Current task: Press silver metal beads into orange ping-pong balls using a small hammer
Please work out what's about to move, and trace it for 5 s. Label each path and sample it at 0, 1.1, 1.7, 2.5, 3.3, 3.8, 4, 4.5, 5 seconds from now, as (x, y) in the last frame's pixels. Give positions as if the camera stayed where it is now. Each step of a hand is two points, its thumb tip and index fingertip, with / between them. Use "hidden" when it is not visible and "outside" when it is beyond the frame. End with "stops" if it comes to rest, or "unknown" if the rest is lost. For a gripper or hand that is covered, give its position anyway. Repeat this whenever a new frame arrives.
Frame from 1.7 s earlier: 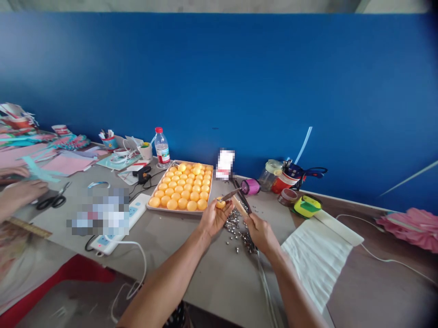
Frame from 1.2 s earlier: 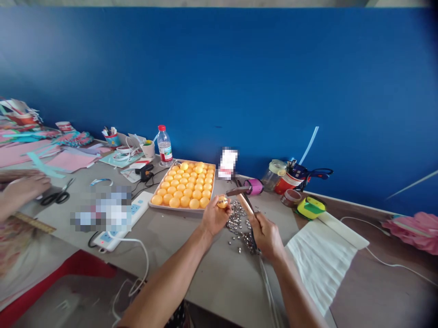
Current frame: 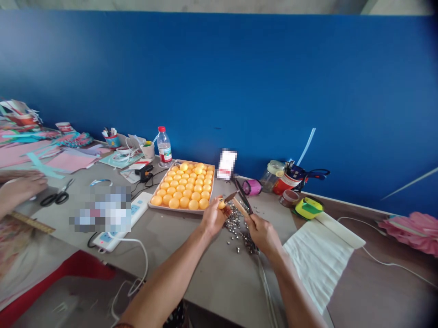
small wooden-handled hammer: (246, 216) (277, 235) stops
orange ping-pong ball: (222, 204) (225, 203) (228, 204) (227, 201) (229, 201) (235, 205) (237, 207) stops
left hand: (220, 197)/(222, 197) (226, 199)/(226, 198) (229, 201)/(229, 197) (224, 198)/(229, 196) (227, 201)/(230, 194) (235, 208)/(236, 201) (237, 208)/(239, 202) (241, 211)/(240, 204) (243, 212)/(241, 204)
right hand: (248, 219)/(250, 227) (246, 219)/(243, 213) (244, 219)/(241, 220) (242, 217)/(239, 221) (249, 211)/(246, 215) (249, 213)/(248, 216) (247, 214)/(246, 215) (243, 215)/(244, 217) (243, 215)/(243, 218)

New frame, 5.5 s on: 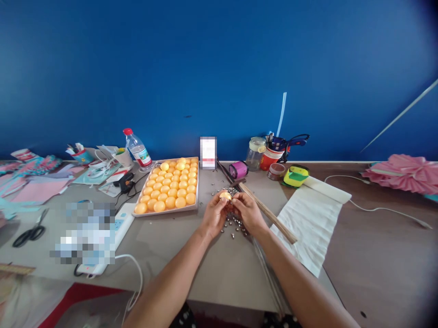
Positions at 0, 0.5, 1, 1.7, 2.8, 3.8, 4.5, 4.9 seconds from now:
orange ping-pong ball: (225, 198) (219, 196) (216, 195) (216, 195) (212, 195) (214, 195) (216, 194) (218, 194)
left hand: (227, 198)/(227, 192) (223, 196)/(222, 192) (219, 195)/(218, 192) (219, 195)/(218, 193) (215, 194)/(215, 192) (217, 194)/(217, 192) (218, 195)/(217, 191) (221, 196)/(219, 191)
right hand: (234, 198)/(234, 199) (235, 204)/(232, 205) (235, 206)/(232, 208) (231, 205)/(228, 208) (230, 199)/(227, 200) (235, 188)/(235, 193) (226, 195)/(229, 197) (224, 197)/(226, 197)

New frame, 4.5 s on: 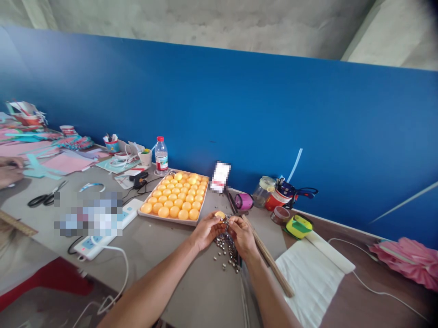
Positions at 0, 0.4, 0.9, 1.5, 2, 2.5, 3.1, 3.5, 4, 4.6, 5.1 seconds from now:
right hand: (229, 221)/(231, 224) (227, 222)/(228, 222) (227, 224)/(229, 226) (236, 226)/(233, 220) (234, 225)/(231, 227) (235, 224)/(236, 226) (230, 221)/(231, 219) (229, 221)/(230, 223) (227, 223)/(229, 227) (232, 220)/(232, 221) (235, 228)/(231, 227)

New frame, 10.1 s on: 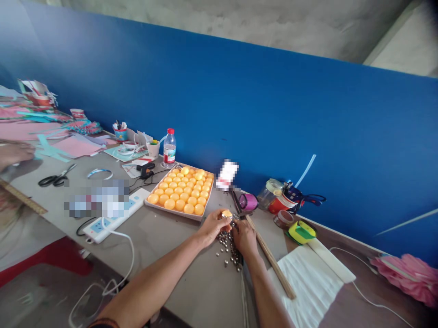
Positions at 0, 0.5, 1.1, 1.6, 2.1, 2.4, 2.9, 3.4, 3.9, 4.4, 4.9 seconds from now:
right hand: (235, 228)/(232, 223) (239, 221)/(239, 222) (240, 221)/(242, 222) (241, 222)/(242, 222) (236, 222)/(237, 223) (235, 222)/(236, 223) (235, 223)/(237, 224) (234, 223)/(238, 226) (239, 228)/(236, 221) (239, 228)/(235, 228) (238, 226)/(234, 226)

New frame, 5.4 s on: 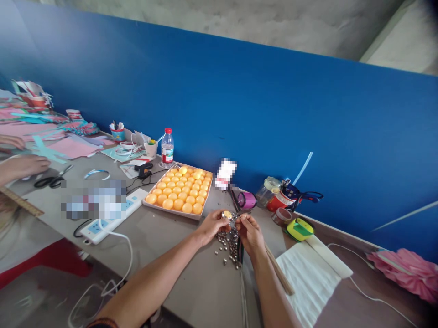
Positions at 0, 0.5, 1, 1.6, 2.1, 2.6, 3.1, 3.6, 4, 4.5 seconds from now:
right hand: (242, 217)/(242, 219) (238, 220)/(239, 219) (235, 220)/(236, 222) (235, 222)/(236, 224) (235, 222)/(236, 224) (232, 223)/(235, 225) (237, 222)/(235, 221) (233, 225)/(229, 225) (238, 217)/(239, 219) (234, 220)/(234, 219)

